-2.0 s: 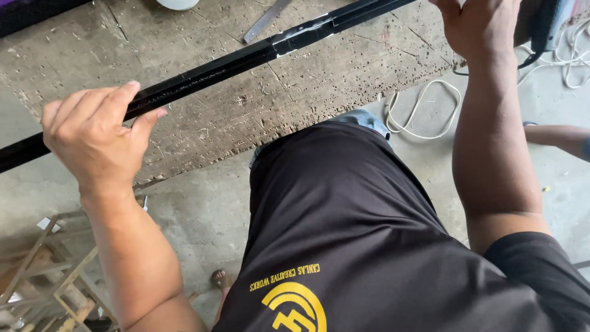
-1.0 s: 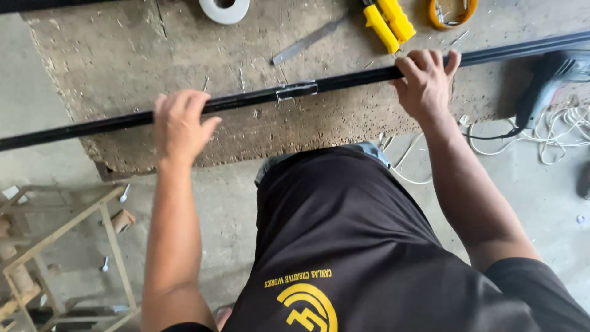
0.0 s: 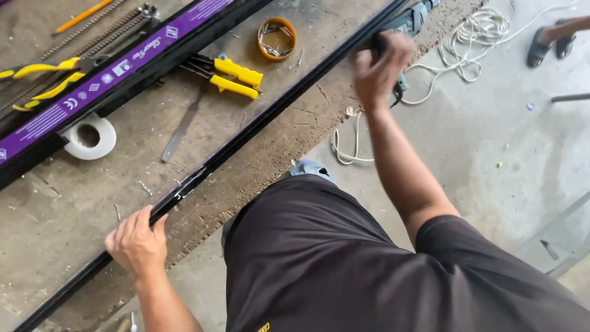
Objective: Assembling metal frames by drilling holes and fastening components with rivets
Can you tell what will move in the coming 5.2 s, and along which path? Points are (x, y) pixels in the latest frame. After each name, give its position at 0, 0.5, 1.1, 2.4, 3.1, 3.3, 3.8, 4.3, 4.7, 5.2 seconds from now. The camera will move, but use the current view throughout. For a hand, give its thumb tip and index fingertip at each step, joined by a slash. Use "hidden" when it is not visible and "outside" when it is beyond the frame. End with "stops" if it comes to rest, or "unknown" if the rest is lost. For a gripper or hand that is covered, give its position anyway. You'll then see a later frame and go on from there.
long black metal frame bar: (189, 183) (181, 177) (183, 177) (172, 176) (149, 196) (149, 196) (149, 196) (172, 175) stops
teal corded electric drill: (402, 28) (400, 51) (380, 108) (335, 93) (317, 105) (297, 133) stops
left hand: (167, 211)/(152, 209) (156, 208)/(141, 201) (171, 200)/(152, 192) (162, 197)/(138, 196) (139, 208)/(109, 194) (124, 212)/(143, 155) (154, 242)/(180, 257) (147, 206)/(124, 203) (150, 207)/(131, 206) (163, 211)/(137, 207)
right hand: (369, 53)/(379, 43) (389, 54)/(421, 28) (364, 111)/(407, 94) (315, 102)/(350, 79) (303, 110)/(340, 81) (214, 202)/(193, 149) (194, 121)/(180, 112) (237, 141)/(219, 122) (230, 87)/(221, 67) (239, 88)/(234, 82)

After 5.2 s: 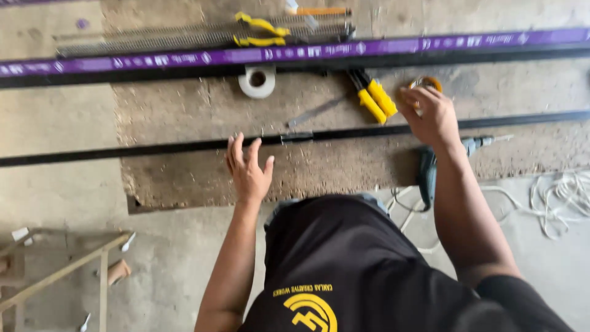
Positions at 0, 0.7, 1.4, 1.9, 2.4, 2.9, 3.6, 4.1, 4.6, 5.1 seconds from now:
teal corded electric drill: (431, 159) (431, 159) (431, 159) (437, 160) (493, 209) (509, 282) (437, 267) (402, 257) (397, 253) (396, 252)
small silver metal plate: (291, 6) (291, 6) (299, 169) (338, 202) (357, 218) (375, 201) (365, 202) stops
left hand: (271, 159)/(260, 144) (258, 196)/(247, 189) (313, 185)/(313, 168) (338, 212)/(331, 193) (348, 214)/(346, 213) (367, 198)/(364, 195) (361, 197)/(360, 195) (364, 197)/(364, 188) (364, 196)/(365, 196) (365, 196)/(366, 196)
right hand: (400, 105)/(401, 98) (325, 21)/(324, 17) (320, 180)/(319, 179) (413, 159)/(461, 152) (467, 208)/(500, 187) (477, 290)/(512, 279) (429, 269)/(442, 239) (417, 258)/(415, 229) (416, 255)/(412, 227) (416, 253)/(412, 227)

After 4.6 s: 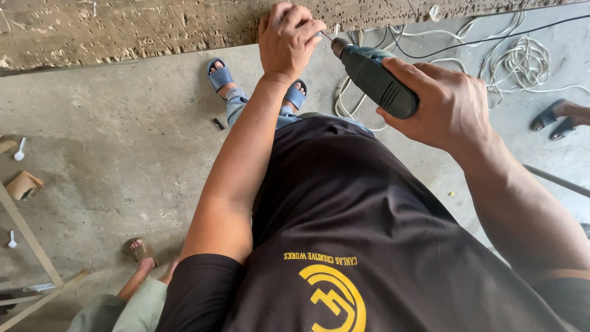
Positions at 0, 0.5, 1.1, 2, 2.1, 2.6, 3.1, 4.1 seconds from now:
teal corded electric drill: (376, 80) (377, 77) (376, 15) outside outside outside outside outside
left hand: (316, 33)/(319, 30) (319, 34)/(320, 30) (325, 33)/(301, 24) (321, 25)/(301, 27) (322, 25)/(300, 28) (324, 25)/(302, 24) (332, 25)/(305, 20) (322, 34)/(311, 19)
right hand: (386, 107)/(388, 61) (388, 104)/(389, 61) (401, 51)/(386, 14) (391, 74)/(378, 10) (389, 83)/(375, 15) (381, 81)/(372, 13) (393, 51)/(378, 22) (428, 56)/outside

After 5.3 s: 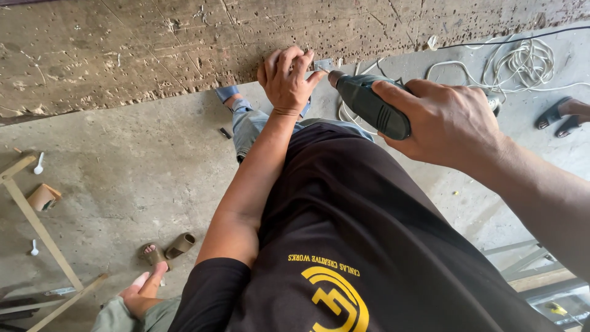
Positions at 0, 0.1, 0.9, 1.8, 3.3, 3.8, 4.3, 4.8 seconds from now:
teal corded electric drill: (372, 104) (370, 105) (355, 102) (345, 85) hidden (552, 55) (589, 22) outside
small silver metal plate: (322, 65) (322, 66) (322, 65) (320, 64) (333, 61) (310, 50) (160, 104) (161, 62)
left hand: (323, 66)/(309, 56) (320, 64)/(309, 56) (321, 67)/(308, 54) (321, 65)/(300, 55) (324, 58)/(316, 47) (316, 54)/(313, 37) (156, 93)/(158, 77) (151, 54)/(169, 43)
right hand: (381, 130)/(378, 84) (380, 129)/(376, 85) (362, 135)/(362, 83) (358, 137)/(352, 75) unknown

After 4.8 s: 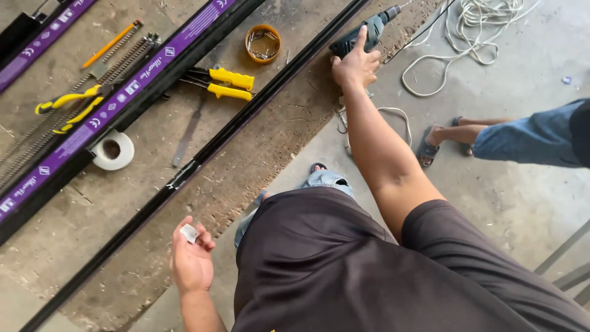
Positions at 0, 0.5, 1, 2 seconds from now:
teal corded electric drill: (361, 37) (359, 40) (330, 55) (330, 55)
small silver metal plate: (189, 233) (165, 219) (152, 197) (115, 199)
flat metal file: (187, 136) (187, 136) (187, 136) (91, 197)
left hand: (181, 234)/(189, 219) (165, 220)/(166, 209) (142, 206)/(149, 200) (120, 202)/(102, 186)
right hand: (335, 58)/(367, 28) (347, 59)/(382, 31) (210, 120)/(202, 121) (178, 192)/(133, 185)

